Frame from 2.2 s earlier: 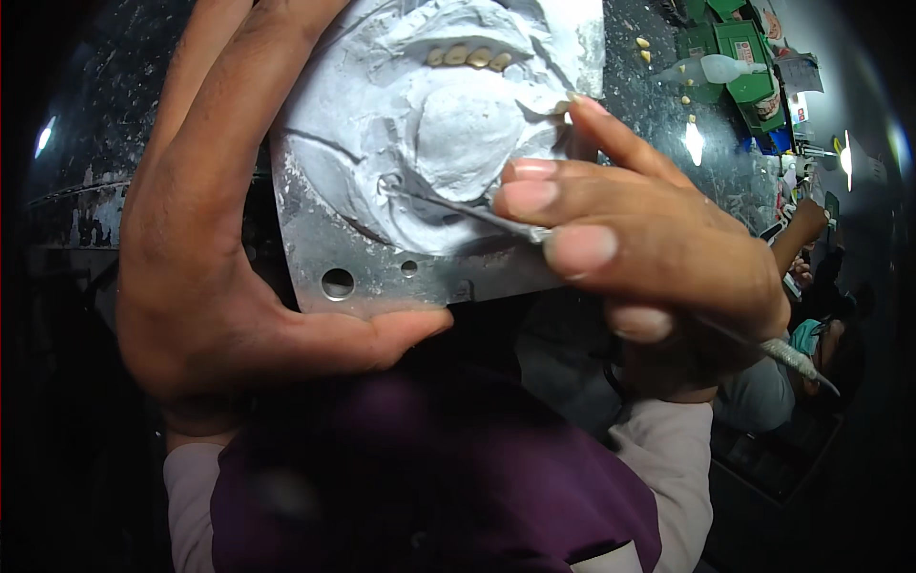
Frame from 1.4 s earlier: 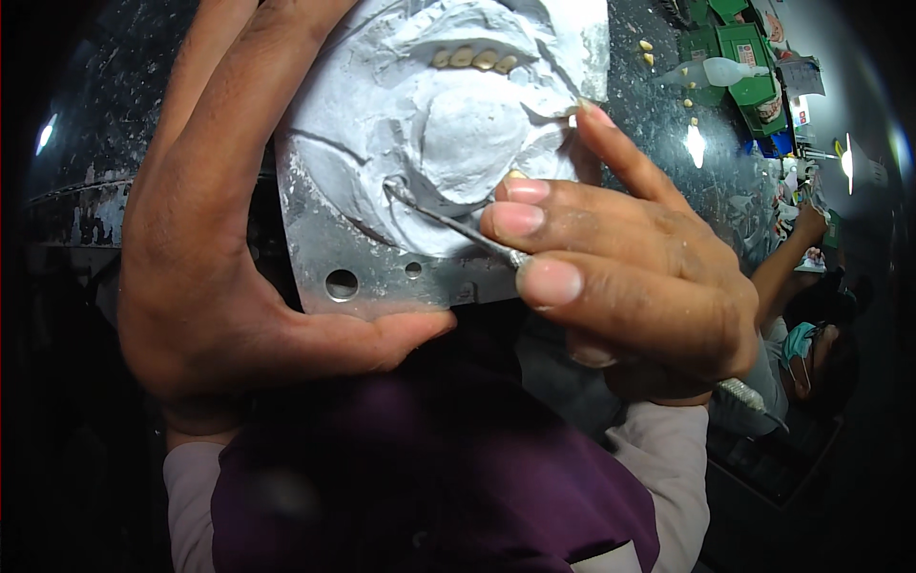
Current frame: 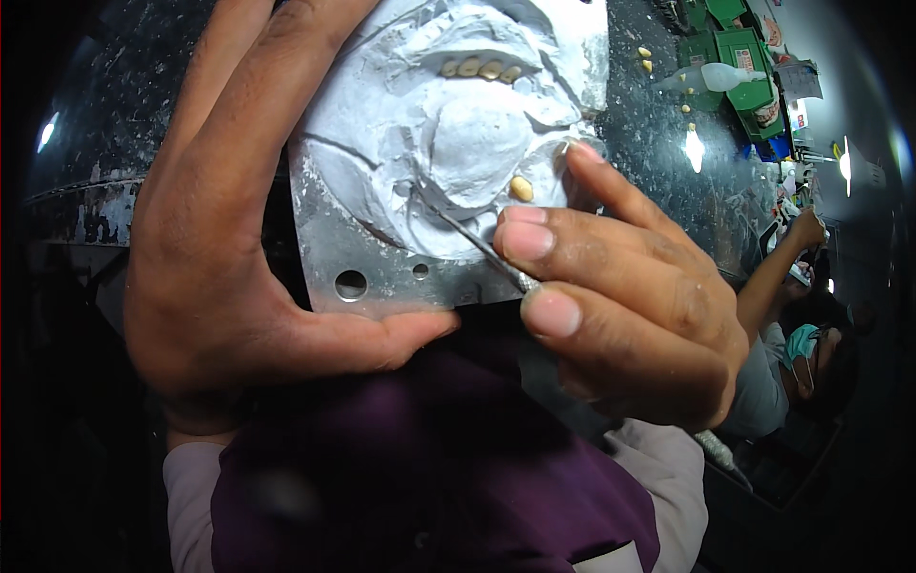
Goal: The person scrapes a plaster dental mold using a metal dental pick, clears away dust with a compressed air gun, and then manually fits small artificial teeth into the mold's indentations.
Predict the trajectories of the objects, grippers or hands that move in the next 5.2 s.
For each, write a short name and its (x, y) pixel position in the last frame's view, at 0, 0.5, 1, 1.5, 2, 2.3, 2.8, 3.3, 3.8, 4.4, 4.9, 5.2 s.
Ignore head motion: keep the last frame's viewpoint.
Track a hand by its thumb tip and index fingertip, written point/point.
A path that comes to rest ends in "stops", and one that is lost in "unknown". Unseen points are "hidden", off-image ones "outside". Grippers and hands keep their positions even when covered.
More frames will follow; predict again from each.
metal flask with plaster dental mold: hidden hidden hidden hidden hidden hidden hidden (436, 107) (474, 125) (448, 144) (457, 139) (458, 140)
metal dental pick: (580, 329) (546, 363) (537, 403) (496, 413) (529, 392) (572, 325) (613, 282) (670, 300) (712, 258) (680, 283) (680, 265) (675, 243)
right hand: (567, 375)/(555, 296) (504, 380)/(505, 331) (527, 486)/(498, 362) (456, 424)/(441, 384) (490, 434)/(489, 363) (540, 374)/(528, 287) (594, 380)/(558, 245) (584, 294)/(577, 256) (743, 321)/(655, 223) (645, 390)/(586, 248) (668, 338)/(591, 247) (686, 303)/(612, 216)

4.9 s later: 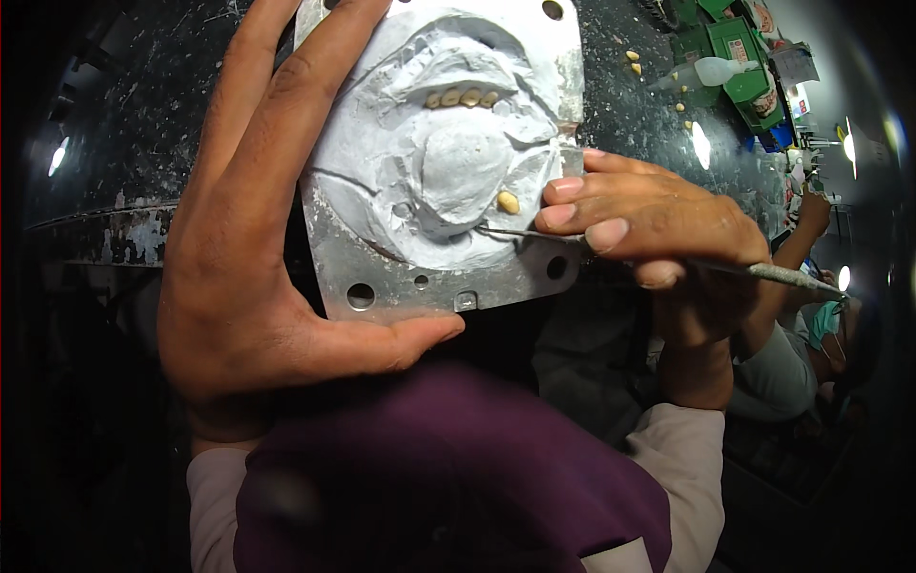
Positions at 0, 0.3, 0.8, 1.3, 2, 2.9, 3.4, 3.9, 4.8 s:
metal flask with plaster dental mold: (449, 149) (445, 151) (433, 157) (449, 141) (446, 128) (458, 181) (457, 182) (441, 143) (437, 117)
metal dental pick: (673, 254) (662, 233) (634, 336) (669, 261) outside outside outside (709, 88) (634, 105)
left hand: (458, 252)/outside (450, 279)/outside (430, 291)/outside (424, 296)/outside (430, 266)/outside (266, 104)/(279, 56) (272, 101)/(285, 57) (412, 216)/outside (407, 286)/outside
right hand: (660, 326)/(586, 242) (675, 289)/(603, 210) (560, 397)/(537, 274) (632, 310)/(569, 242) (819, 191)/(712, 106) (702, 77)/(599, 53) (689, 54)/(600, 56) (711, 129)/(691, 92) (653, 284)/(654, 270)

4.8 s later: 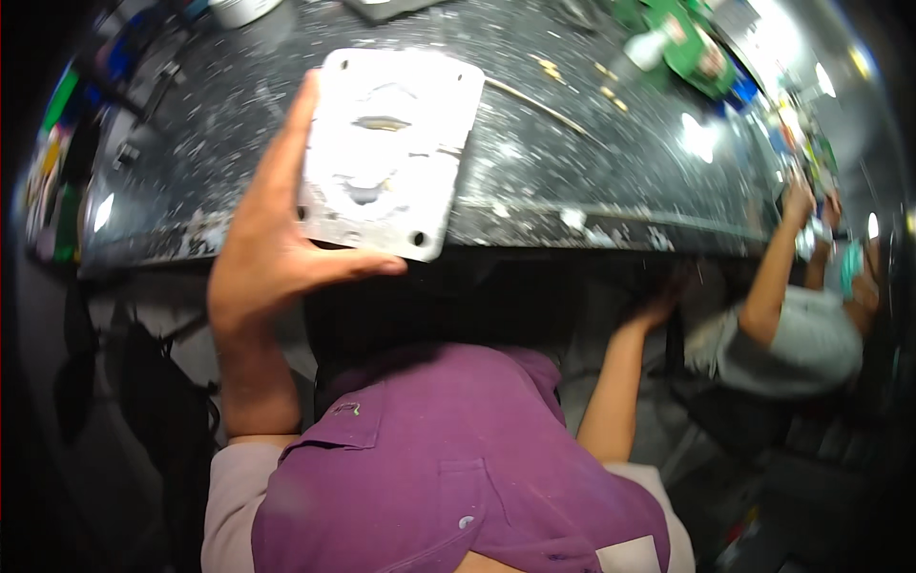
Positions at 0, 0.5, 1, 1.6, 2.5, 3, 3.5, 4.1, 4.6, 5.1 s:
metal flask with plaster dental mold: (384, 150) (383, 150) hidden hidden (380, 158) (381, 157) (379, 152) (374, 146) (374, 146) (371, 121)
metal compressed air gun: hidden (751, 375) (658, 266) (639, 239) (710, 192) (706, 172) (764, 281) (673, 292) hidden hidden
left hand: (389, 268)/(316, 82) (403, 286)/(327, 84) unknown
right hand: (673, 274)/(673, 262) (769, 410)/(752, 343) (639, 386)/(627, 266) (641, 361)/(614, 240) (750, 213)/(702, 198) (742, 199)/(689, 178) (784, 360)/(729, 281) (664, 283)/(662, 263) (617, 267)/(644, 256) (621, 331)/(611, 334)

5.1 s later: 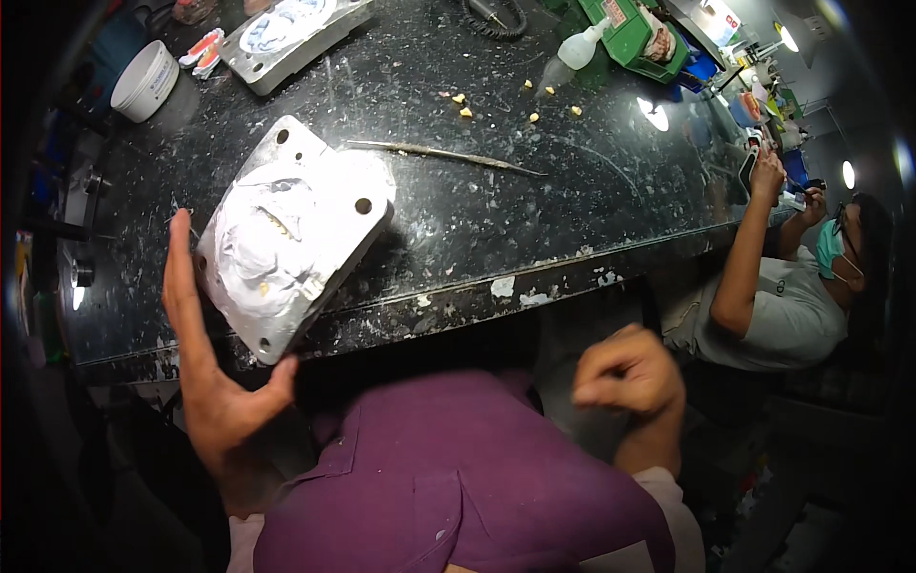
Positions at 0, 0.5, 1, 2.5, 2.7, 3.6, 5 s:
metal flask with plaster dental mold: (283, 236) (303, 256) (303, 259) (308, 251) stops
small artificial tooth: (465, 112) (462, 116) hidden (561, 170) stops
small artificial tooth: (575, 110) (575, 110) (575, 110) (575, 110) (575, 110) (572, 108) (494, 310)
left hand: (307, 363)/(180, 221) (302, 328)/(203, 201) (332, 339)/(217, 206) (150, 408)/(143, 311) (142, 409)/(162, 389) (155, 339)/(104, 309) (447, 322)/(468, 292)
right hand: (570, 379)/(562, 378) (472, 122)/(475, 107) (509, 120)/(497, 103) (624, 156)/(614, 162) (627, 136)/(620, 148) (583, 106)/(582, 87) (504, 313)/(525, 287)

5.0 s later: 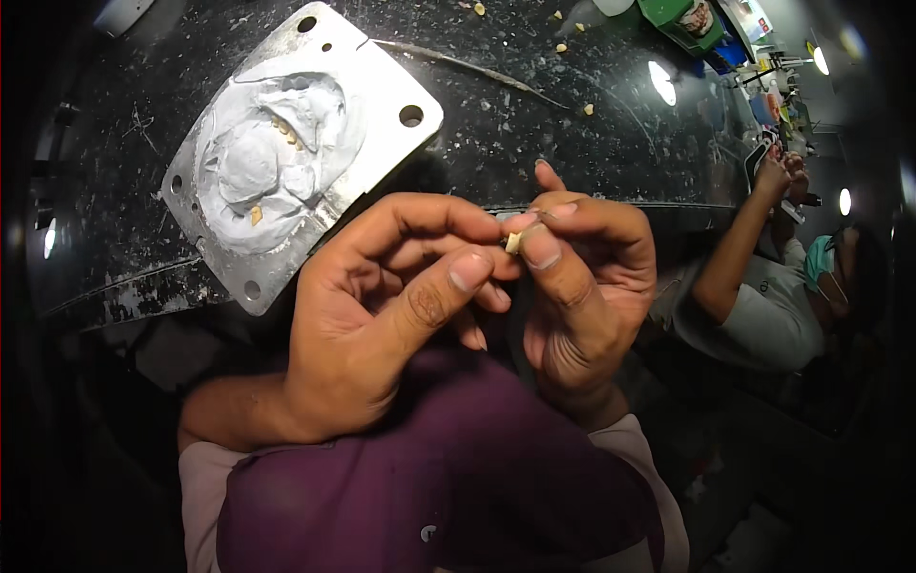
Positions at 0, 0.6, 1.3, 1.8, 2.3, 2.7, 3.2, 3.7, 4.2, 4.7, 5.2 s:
metal flask with plaster dental mold: (286, 150) (286, 150) (286, 150) (286, 150) (286, 150) (286, 150) (286, 150) (286, 150) (283, 109) (338, 103) (308, 95)
small artificial tooth: (512, 242) hidden hidden (518, 280) (511, 260) (506, 246) (527, 188) (409, 195) (275, 215) (172, 241) (172, 196)
small artificial tooth: (558, 16) (558, 16) (558, 16) (558, 16) outside (625, 82) (620, 117) hidden hidden hidden (499, 115)
left hand: (459, 248)/(481, 217) (496, 254)/(501, 246) (511, 249)/(510, 235) (514, 282)/(499, 260) (504, 271)/(512, 243) (506, 248)/(520, 217) (496, 177)/(511, 162) (534, 305)/(544, 274) (170, 279)/(161, 251) (143, 218)/(142, 200) (132, 202)/(152, 159)
right hand: (523, 247)/(555, 219) (508, 275)/(529, 245) (631, 126)/(641, 100) (598, 6)/outside (585, 7)/(579, 5) (659, 78)/(619, 67) (661, 109)/(612, 99) (562, 161)/(558, 138) (452, 334)/(429, 308) (478, 252)/(475, 222) (521, 133)/(516, 93)

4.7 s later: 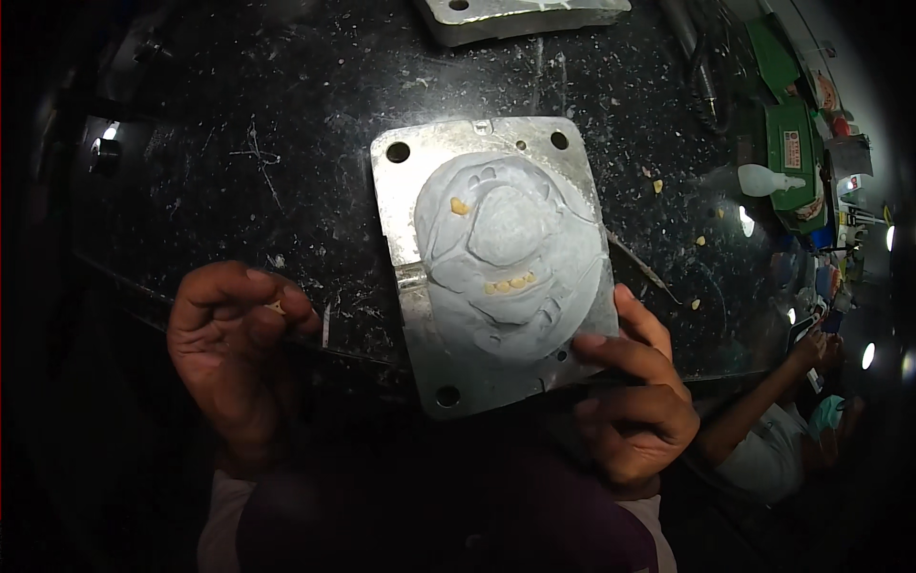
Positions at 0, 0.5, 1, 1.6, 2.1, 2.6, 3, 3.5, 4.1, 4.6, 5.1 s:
metal flask with plaster dental mold: (501, 262) (479, 254) stops
small artificial tooth: (276, 307) (288, 292) (434, 391) (541, 445) (495, 461) (444, 474) (486, 494) (490, 481) (579, 472) (600, 448) (629, 362)
small white plastic glue bottle: (761, 180) (761, 180) (761, 180) (761, 180) (761, 180) (754, 262) (670, 364) (671, 360) (759, 244) (766, 304) (766, 304)
left hand: (261, 312)/(252, 270) (253, 303)/(278, 249) (499, 475)/(504, 464) (527, 445)/(544, 426) (478, 451)/(483, 440) (441, 475)/(456, 459) (475, 499)/(502, 484) (483, 497)/(506, 475) (563, 472)/(581, 444) (577, 450)/(607, 429) (417, 528)/(493, 486)
right hand: (560, 412)/(573, 405) (631, 316)/(646, 291) (521, 484)/(524, 490) (550, 448)/(562, 448) (702, 297)/(763, 261) (742, 276)/(776, 236) (670, 374)/(667, 346) (677, 368)/(674, 340) (758, 242)/(801, 235) (589, 445)/(615, 459) (642, 365)/(642, 355)

